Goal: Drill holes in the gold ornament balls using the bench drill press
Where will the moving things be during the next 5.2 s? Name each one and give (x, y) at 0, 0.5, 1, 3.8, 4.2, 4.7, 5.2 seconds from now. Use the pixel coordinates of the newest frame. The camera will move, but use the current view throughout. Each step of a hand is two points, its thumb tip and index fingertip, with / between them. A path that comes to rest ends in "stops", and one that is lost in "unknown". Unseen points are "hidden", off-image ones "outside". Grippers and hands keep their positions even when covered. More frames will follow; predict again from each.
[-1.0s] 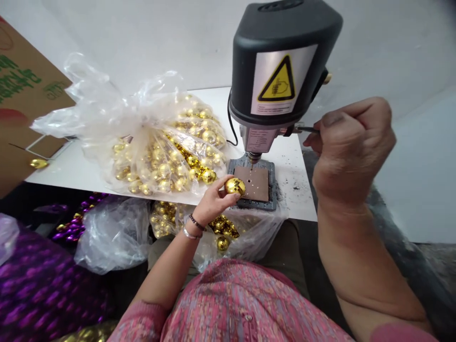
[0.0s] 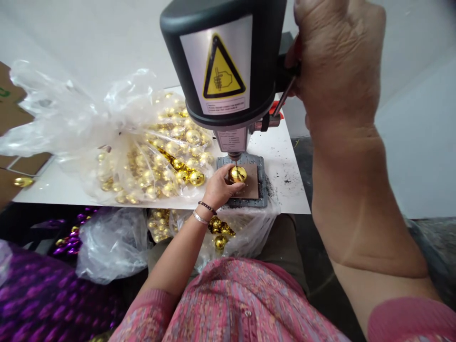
drill press feed lever with red grip: (286, 92) (282, 144) (276, 146) (288, 89) (281, 145) (277, 148) (286, 116)
left hand: (243, 183)/(238, 168) (244, 184)/(239, 168) (244, 184)/(241, 168) (246, 184)/(239, 168) (245, 183)/(240, 170) (245, 184)/(241, 169) (241, 191)/(237, 177)
right hand: outside/(303, 44) (281, 153)/(285, 152) (276, 169)/(273, 161) outside/(294, 42) (280, 160)/(282, 159) (270, 169)/(270, 166) (307, 76)/(304, 103)

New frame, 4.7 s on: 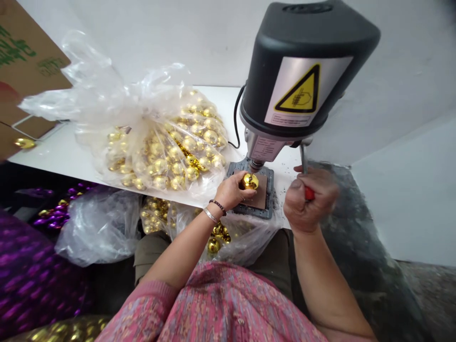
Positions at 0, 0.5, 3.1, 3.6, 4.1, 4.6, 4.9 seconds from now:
drill press feed lever with red grip: (304, 165) (325, 139) hidden hidden hidden (312, 164) (308, 163)
right hand: (292, 183)/(295, 180) (357, 109)/(346, 131) unknown

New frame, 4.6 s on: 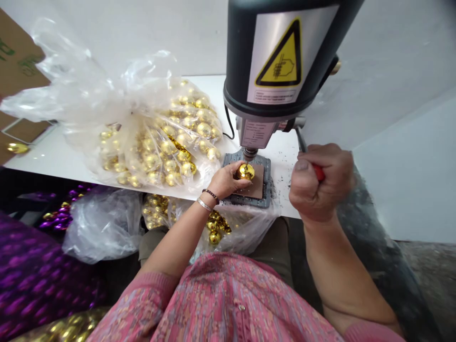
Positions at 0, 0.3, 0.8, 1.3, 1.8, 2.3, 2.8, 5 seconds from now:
drill press feed lever with red grip: (304, 147) (300, 147) (310, 128) (314, 123) (313, 123) (324, 102) hidden (321, 93)
gold ornament ball: (246, 173) (246, 173) (245, 173) (215, 226) hidden hidden hidden hidden
gold ornament ball: hidden hidden hidden hidden hidden (204, 185) (223, 197) (245, 172)
left hand: (250, 183)/(248, 166) (250, 183)/(248, 165) (250, 183)/(248, 168) (208, 182)/(212, 176) (214, 161)/(212, 152) (196, 188)/(206, 172) (216, 194)/(223, 182) (250, 181)/(244, 165)
right hand: (298, 165)/(296, 162) (291, 169)/(292, 163) (335, 126)/(319, 133) (349, 96)/(328, 112) (351, 98)/(327, 117) (359, 35)/(336, 73) unknown

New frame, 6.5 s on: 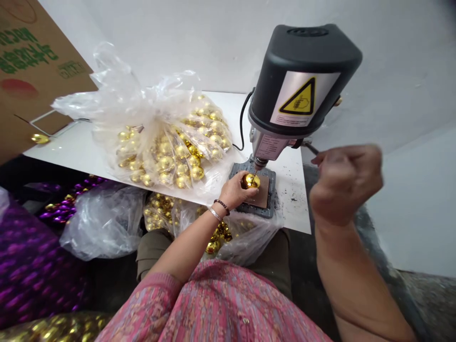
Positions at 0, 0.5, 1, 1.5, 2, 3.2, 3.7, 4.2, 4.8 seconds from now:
drill press feed lever with red grip: (313, 150) (318, 145) (319, 146) (318, 146) (325, 136) (328, 118) (318, 153) (306, 160) (314, 146)
gold ornament ball: hidden (195, 175) (198, 174) (216, 184) (225, 184) (254, 182) stops
left hand: (257, 190)/(252, 176) (216, 191)/(218, 184) (201, 179)/(200, 170) (216, 190)/(217, 176) (223, 182)/(223, 172) (254, 191)/(253, 173) (255, 191)/(255, 175) stops
right hand: (327, 157)/(318, 159) (342, 130)/(335, 140) (340, 136)/(328, 144) (337, 137)/(328, 146) (362, 98)/(341, 123) (370, 47)/(356, 84) (320, 158)/(320, 163) (301, 178)/(297, 176) (329, 148)/(319, 159)

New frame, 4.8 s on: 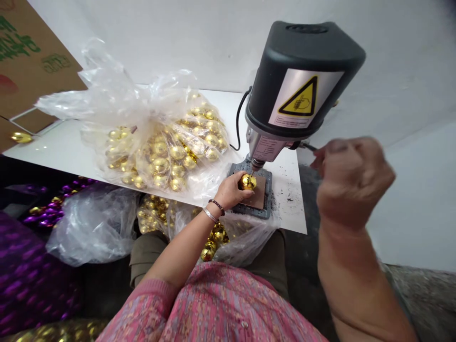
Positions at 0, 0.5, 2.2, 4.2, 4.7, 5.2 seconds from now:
drill press feed lever with red grip: (312, 148) hidden (316, 147) hidden hidden (341, 107)
gold ornament ball: hidden hidden (203, 165) (203, 165) (208, 167) (210, 176)
left hand: (251, 193)/(250, 178) (210, 199)/(213, 189) (235, 194)/(229, 175) (114, 156)/(111, 149) (210, 169)/(210, 165) (214, 179)/(213, 166)

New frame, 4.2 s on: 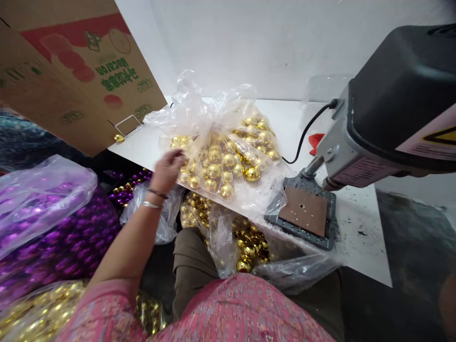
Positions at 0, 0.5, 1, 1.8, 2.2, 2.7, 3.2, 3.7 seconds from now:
drill press feed lever with red grip: hidden hidden outside outside outside outside outside (434, 197)
gold ornament ball: (252, 174) (256, 175) (263, 186) (295, 194) (299, 199) (302, 198) stops
left hand: (183, 158)/(181, 152) (258, 177)/(258, 174) (269, 191)/(265, 176) (306, 201)/(299, 189) (311, 206)/(304, 196) (309, 208)/(302, 198) (311, 212)/(305, 197) (311, 212)/(306, 194)

